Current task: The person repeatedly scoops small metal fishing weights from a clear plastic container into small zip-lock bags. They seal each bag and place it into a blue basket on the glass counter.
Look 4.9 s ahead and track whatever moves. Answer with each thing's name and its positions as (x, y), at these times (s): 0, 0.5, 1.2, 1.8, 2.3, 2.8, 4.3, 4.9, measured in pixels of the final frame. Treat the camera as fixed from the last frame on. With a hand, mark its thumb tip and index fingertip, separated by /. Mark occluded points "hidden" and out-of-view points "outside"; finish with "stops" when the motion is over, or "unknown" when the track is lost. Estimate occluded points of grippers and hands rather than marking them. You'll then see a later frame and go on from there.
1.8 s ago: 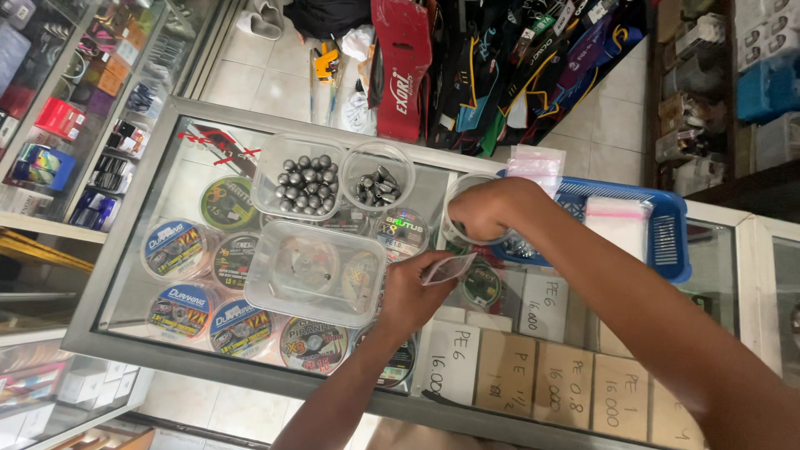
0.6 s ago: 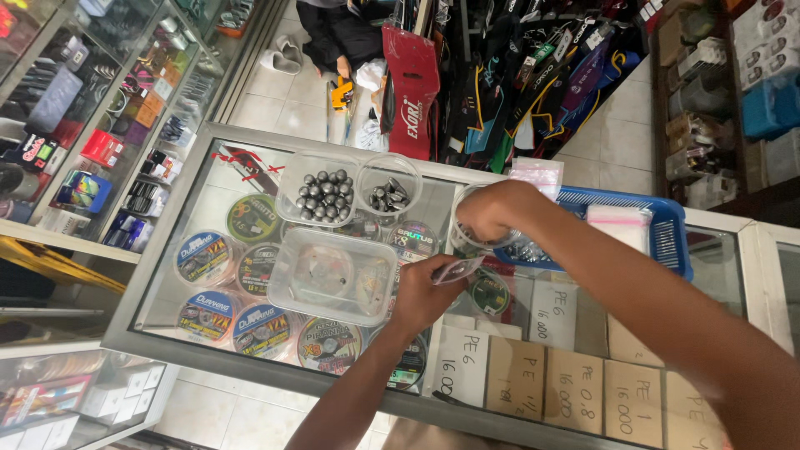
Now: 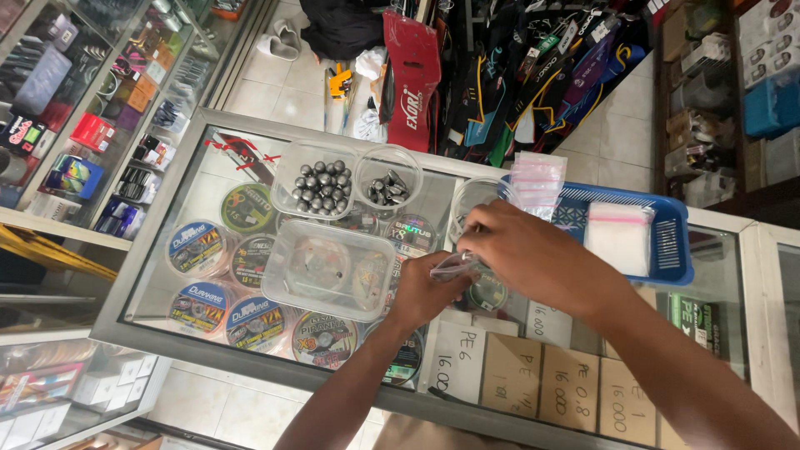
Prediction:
left hand: (467, 277)/(467, 273) (466, 281)/(469, 273) (454, 267)/(474, 258) (479, 288)/(482, 271) (471, 285)/(471, 274) (471, 282)/(472, 274) stops
right hand: (477, 255)/(480, 261) (476, 253)/(473, 260) (487, 226)/(470, 229) (480, 230)/(475, 235) (482, 237)/(481, 242) (488, 229)/(490, 236) (485, 226)/(487, 222) (488, 258)/(463, 257)

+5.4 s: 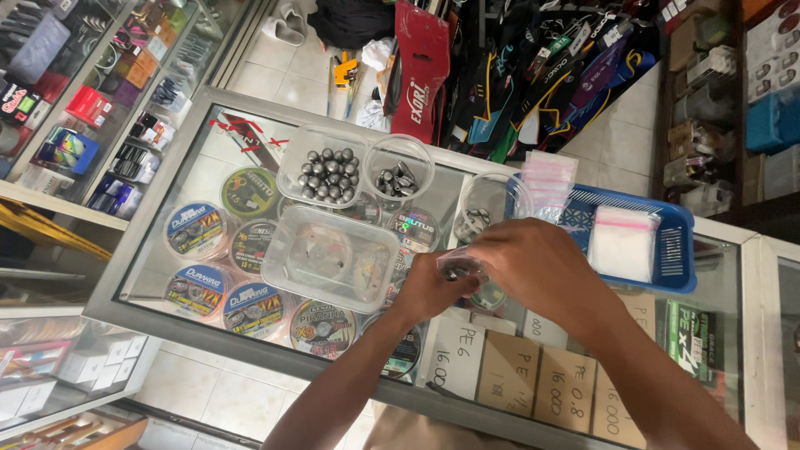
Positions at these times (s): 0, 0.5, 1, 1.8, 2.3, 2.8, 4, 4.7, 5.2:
small clear zip-lock bag: (458, 265) (461, 268) (458, 268) (470, 256) (478, 245) (475, 261) (461, 248) (448, 253) (454, 257)
left hand: (478, 277)/(476, 278) (470, 275)/(488, 260) (472, 274)/(486, 277) (477, 290)/(486, 257) (463, 254)/(481, 252) (475, 281)/(484, 257) (479, 265)/(466, 255) (480, 268)/(433, 218) (486, 265)/(445, 228)
right hand: (478, 258)/(476, 265) (484, 255)/(480, 261) (485, 272)/(466, 262) (502, 237)/(498, 227) (506, 236)/(505, 235) (491, 215)/(468, 216) (483, 222)/(484, 221) (493, 237)/(496, 230) (493, 228)/(489, 223)

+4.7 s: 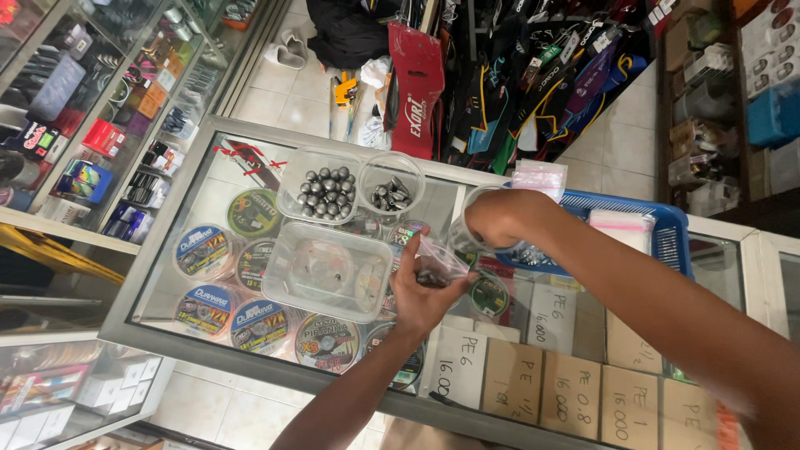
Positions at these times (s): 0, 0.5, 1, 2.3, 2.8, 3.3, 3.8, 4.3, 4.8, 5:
left hand: (474, 276)/(426, 230) (478, 273)/(436, 238) (467, 271)/(435, 243) (445, 260)/(439, 265) (450, 265)/(440, 267) (465, 267)/(431, 235) (470, 275)/(434, 237) (468, 277)/(437, 240) (471, 273)/(440, 240) (474, 282)/(443, 245)
right hand: (488, 245)/(491, 238) (486, 237)/(483, 232) (464, 262)/(455, 259) (463, 231)/(448, 225) (463, 237)/(458, 230) (486, 242)/(488, 236) (484, 234)/(495, 228) (458, 244)/(467, 249) (456, 268)/(452, 264) (459, 293)/(457, 277)

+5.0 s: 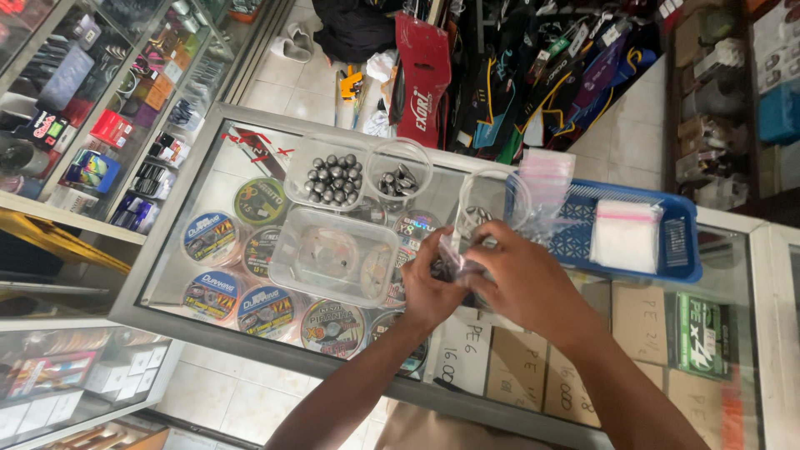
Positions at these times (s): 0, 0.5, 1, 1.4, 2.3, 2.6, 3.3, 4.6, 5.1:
small clear zip-lock bag: (452, 257) (560, 258) (626, 236) (603, 245) (603, 246) (607, 248) (604, 266) (558, 239) (551, 236)
left hand: (482, 269)/(451, 232) (560, 295)/(573, 270) (640, 271)/(639, 236) (636, 275)/(619, 243) (632, 268)/(623, 249) (637, 271)/(627, 253) (627, 284)/(621, 268) (563, 266)/(555, 244) (565, 270)/(565, 252)
right hand: (467, 279)/(465, 263) (604, 253)/(590, 249) (665, 249)/(674, 200) (638, 238)/(638, 236) (637, 230)/(631, 229) (633, 232)/(630, 228) (623, 243)/(622, 242) (591, 234)/(576, 225) (575, 240)/(558, 232)

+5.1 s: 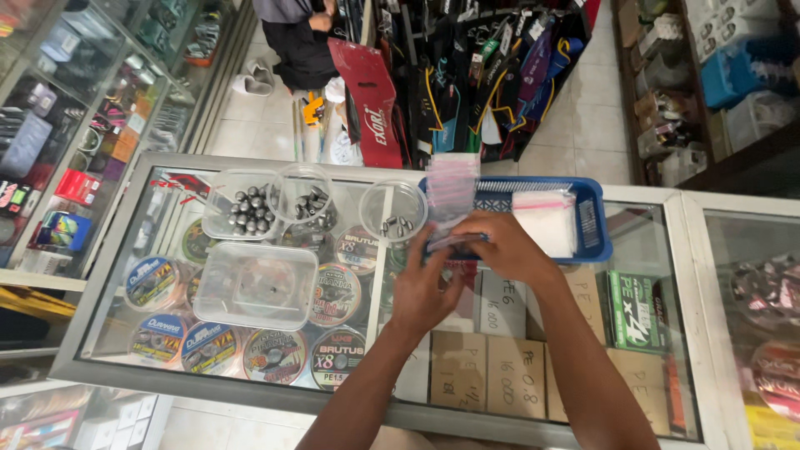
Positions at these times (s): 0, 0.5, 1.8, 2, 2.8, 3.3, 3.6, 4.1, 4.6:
small clear zip-lock bag: hidden hidden hidden (539, 219) (545, 218) (555, 204) (503, 237) (442, 275) (421, 289)
left hand: (458, 267)/(453, 250) (449, 256)/(451, 239) (480, 266)/(473, 239) (477, 265)/(466, 234) (494, 273)/(490, 247) (500, 278)/(488, 245) (472, 272)/(454, 230) (425, 288)/(421, 262) (414, 301)/(400, 289)
right hand: (463, 237)/(448, 232) (477, 225)/(467, 200) (472, 223)/(486, 206) (534, 218)/(545, 197) (573, 226)/(569, 196) (581, 214)/(573, 172) (533, 237)/(510, 195) (458, 270)/(444, 246) (409, 302)/(413, 287)

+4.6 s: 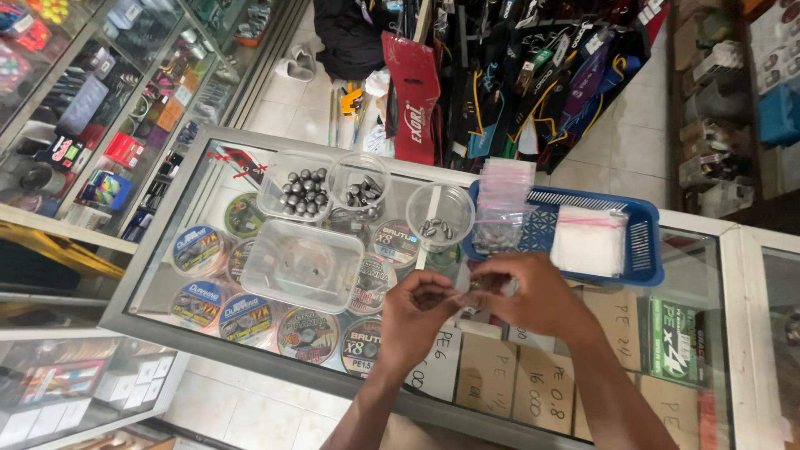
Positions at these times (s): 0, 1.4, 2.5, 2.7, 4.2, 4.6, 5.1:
small clear zip-lock bag: (475, 288) (454, 281) (440, 273) (442, 285) (442, 302) (444, 303) (437, 290)
left hand: (465, 299)/(451, 285) (448, 291)/(451, 286) (423, 279)/(428, 283) (428, 283)/(431, 284) (468, 307)/(446, 278) (460, 302)/(450, 279) (461, 296)/(443, 275)
right hand: (464, 299)/(467, 285) (462, 290)/(466, 284) (456, 298)/(447, 289) (452, 304)/(450, 294) (439, 338)/(427, 313) (435, 347)/(429, 321) (433, 354)/(422, 302)

